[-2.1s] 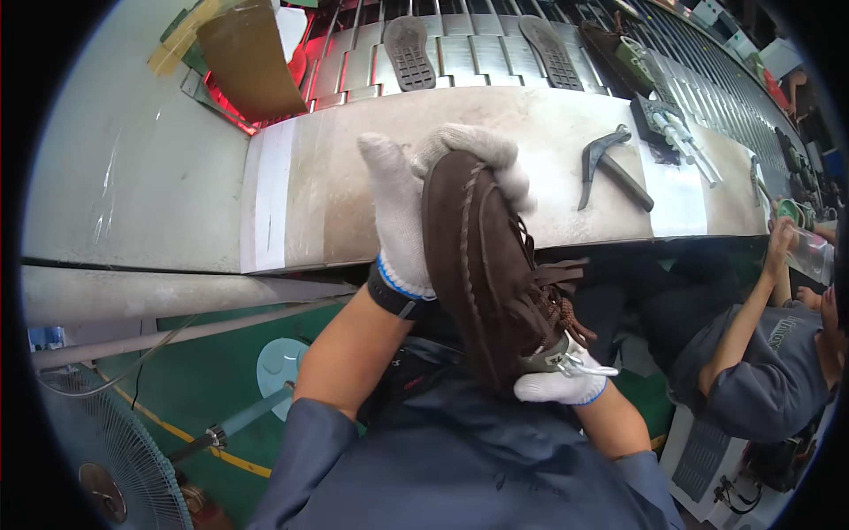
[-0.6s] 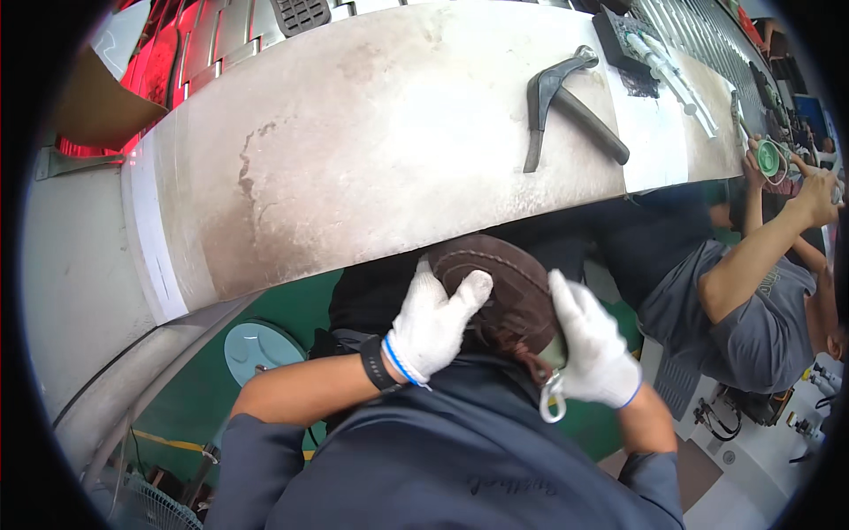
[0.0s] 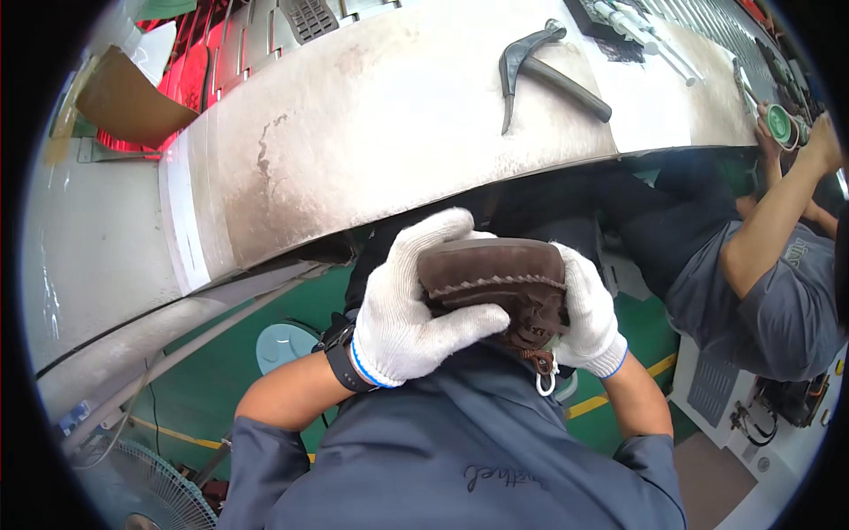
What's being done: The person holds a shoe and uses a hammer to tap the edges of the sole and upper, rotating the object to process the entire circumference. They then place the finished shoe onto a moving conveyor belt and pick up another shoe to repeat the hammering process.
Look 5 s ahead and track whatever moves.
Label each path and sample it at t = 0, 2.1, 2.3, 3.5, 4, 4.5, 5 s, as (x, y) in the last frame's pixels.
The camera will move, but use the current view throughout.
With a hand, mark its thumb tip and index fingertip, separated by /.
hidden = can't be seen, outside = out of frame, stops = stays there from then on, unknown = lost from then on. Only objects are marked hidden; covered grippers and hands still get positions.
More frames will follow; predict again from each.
brown moccasin shoe with attached sole: (496, 289) outside stops
brown moccasin upper on green last: hidden outside outside (203, 143) (169, 138) (84, 168) (97, 153)
dark brown rubber sole: hidden outside outside (440, 128) (337, 176) (231, 167) (180, 164)
left hand: (497, 317)/(456, 217) (335, 103)/(331, 81) (336, 107)/(329, 84) (134, 87)/(150, 37) (132, 84)/(163, 13) (49, 313)/(153, 32) (114, 323)/(146, 34)
right hand: (528, 323)/(559, 258) outside outside (444, 134)/(424, 118) (332, 256)/(316, 221) (243, 242)/(228, 213) (252, 237)/(244, 213)

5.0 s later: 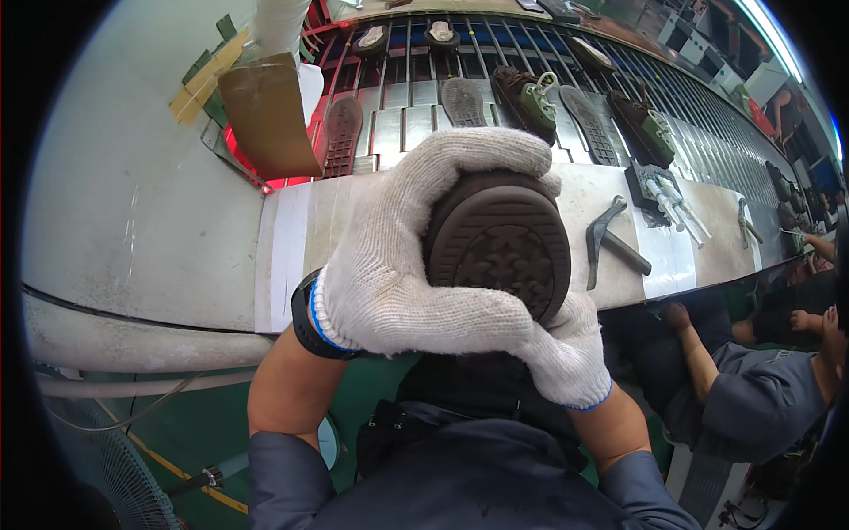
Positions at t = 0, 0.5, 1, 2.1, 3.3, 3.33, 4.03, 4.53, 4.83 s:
brown moccasin upper on green last: (480, 212) (491, 223) (481, 215) (479, 206) (477, 225) (477, 225) (437, 227) (399, 257) (380, 254)
dark brown rubber sole: (501, 258) (498, 265) (539, 221) (537, 204) (534, 210) (534, 210) (458, 282) (398, 299) (374, 295)
left hand: (526, 356)/(514, 141) (501, 168)/(515, 150) (492, 113)/(522, 99) (470, 54)/(524, 83) (525, 116)/(535, 86) (532, 121)/(534, 84) (430, 247)/(436, 183) (352, 295)/(354, 213) (332, 257)/(323, 213)
right hand: (496, 323)/(477, 303) (491, 323)/(475, 312) (550, 250)/(507, 210) (568, 222)/(519, 191) (550, 212)/(519, 193) (549, 212)/(518, 193) (494, 324)/(484, 295) (447, 324)/(449, 311) (421, 324)/(430, 311)

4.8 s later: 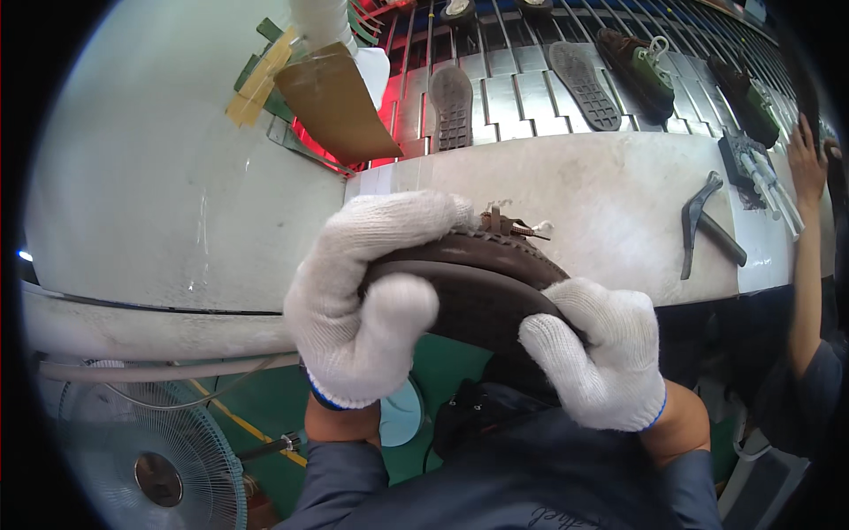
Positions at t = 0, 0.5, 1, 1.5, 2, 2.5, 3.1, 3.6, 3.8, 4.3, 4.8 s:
brown moccasin upper on green last: (478, 257) (456, 265) (457, 270) (517, 257) (525, 249) (529, 241) (545, 240) (482, 269) (484, 273) (495, 270) (501, 270)
dark brown rubber sole: (471, 302) (455, 306) (442, 314) (513, 297) (519, 291) (524, 287) (597, 252) (533, 301) (528, 293) (516, 288) (519, 287)
left hand: (421, 285)/(410, 215) (423, 276)/(385, 240) (395, 268)/(368, 256) (468, 300)/(470, 249) (484, 281)/(481, 250) (499, 271)/(476, 261) (566, 173)/(558, 141) (513, 351)/(483, 206) (521, 371)/(491, 213) (522, 361)/(491, 215) (525, 353)/(492, 213)
right hand: (520, 326)/(530, 311) (485, 330)/(493, 318) (480, 329)/(490, 324) (564, 297)/(563, 273) (566, 289)/(570, 266) (560, 290)/(576, 269) (610, 202)/(623, 128) (519, 351)/(517, 309) (525, 348)/(513, 304) (522, 345)/(511, 300) (528, 351)/(514, 298)

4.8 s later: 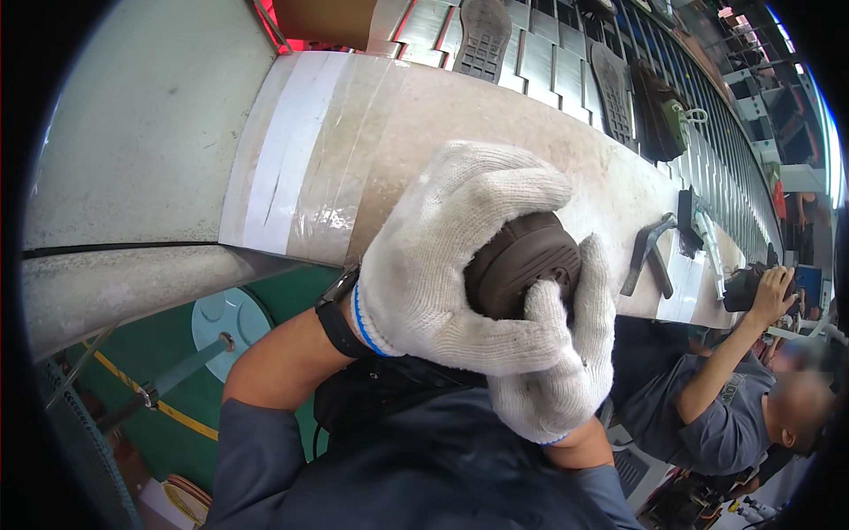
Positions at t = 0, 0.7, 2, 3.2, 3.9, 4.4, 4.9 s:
brown moccasin upper on green last: (507, 244) (528, 242) (524, 248) (537, 269) (545, 271) (558, 274) (561, 277)
dark brown rubber sole: (528, 272) (577, 238) (573, 253) (578, 270) (584, 270) (591, 278) (592, 281)
left hand: (527, 354)/(550, 179) (565, 109)/(578, 136) (532, 114)/(549, 92) (552, 144)/(574, 112) (585, 163)/(613, 134) (616, 175)/(649, 160) (616, 177)/(646, 159)
right hand: (494, 338)/(513, 282) (550, 265)/(597, 176) (589, 236)/(595, 170) (593, 205)/(600, 206) (588, 223)/(604, 219) (596, 238)/(599, 208) (594, 238)/(598, 219)

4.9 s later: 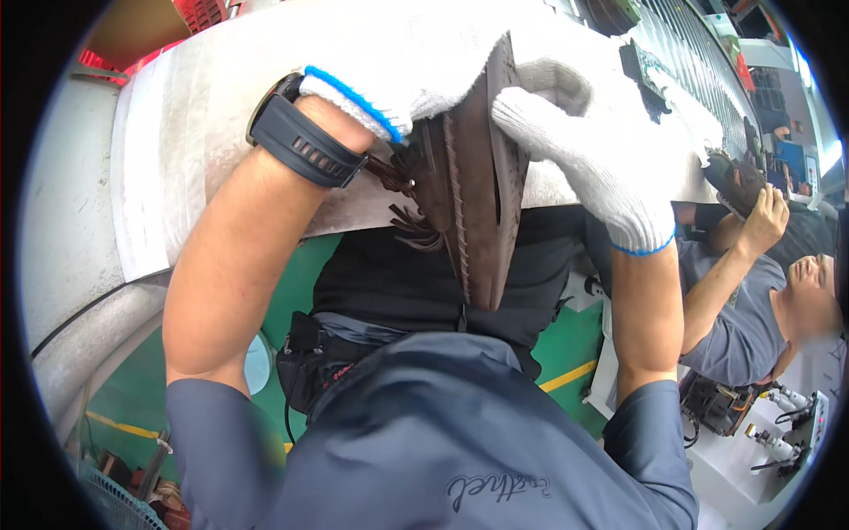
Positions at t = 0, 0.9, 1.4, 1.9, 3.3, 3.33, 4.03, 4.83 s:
brown moccasin upper on green last: (460, 179) (459, 180) outside (312, 55) (355, 159) (355, 159) (379, 146) (431, 119)
dark brown rubber sole: (508, 172) (505, 162) outside (359, 170) (366, 222) (366, 222) (381, 197) (437, 162)
right hand: (483, 112)/(498, 91) (480, 205)/(507, 74) (463, 117)/outside (447, 178)/(490, 85) (434, 209)/(443, 172) (435, 209)/(444, 173) (439, 178)/(455, 142) (468, 162)/(484, 131)

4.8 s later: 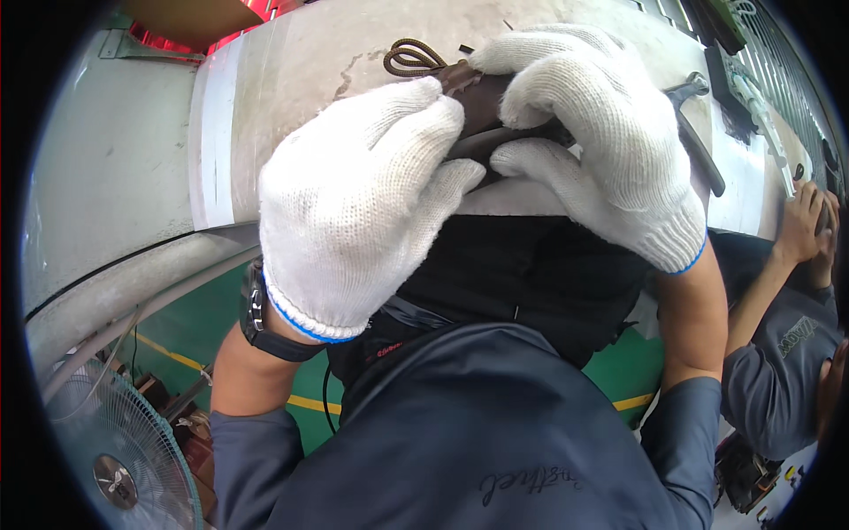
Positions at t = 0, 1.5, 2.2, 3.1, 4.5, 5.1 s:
brown moccasin upper on green last: (478, 103) (508, 96) (512, 96) (508, 108) (541, 83) (500, 109)
dark brown rubber sole: (484, 148) (515, 147) (524, 137) (509, 148) (577, 95) (531, 125)
metal hammer-head lasting pliers: (688, 119) hidden hidden hidden (722, 43) (663, 94)
left hand: (446, 168)/(450, 110) (466, 178)/(483, 41) (470, 173)/(484, 51) (469, 182)/(493, 61) (525, 155)/outside (514, 104)/(481, 8)
right hand: (522, 152)/(529, 117) (557, 136)/(535, 56) (548, 156)/(517, 39) (514, 200)/(500, 37) outside (661, 55)/(607, 31)

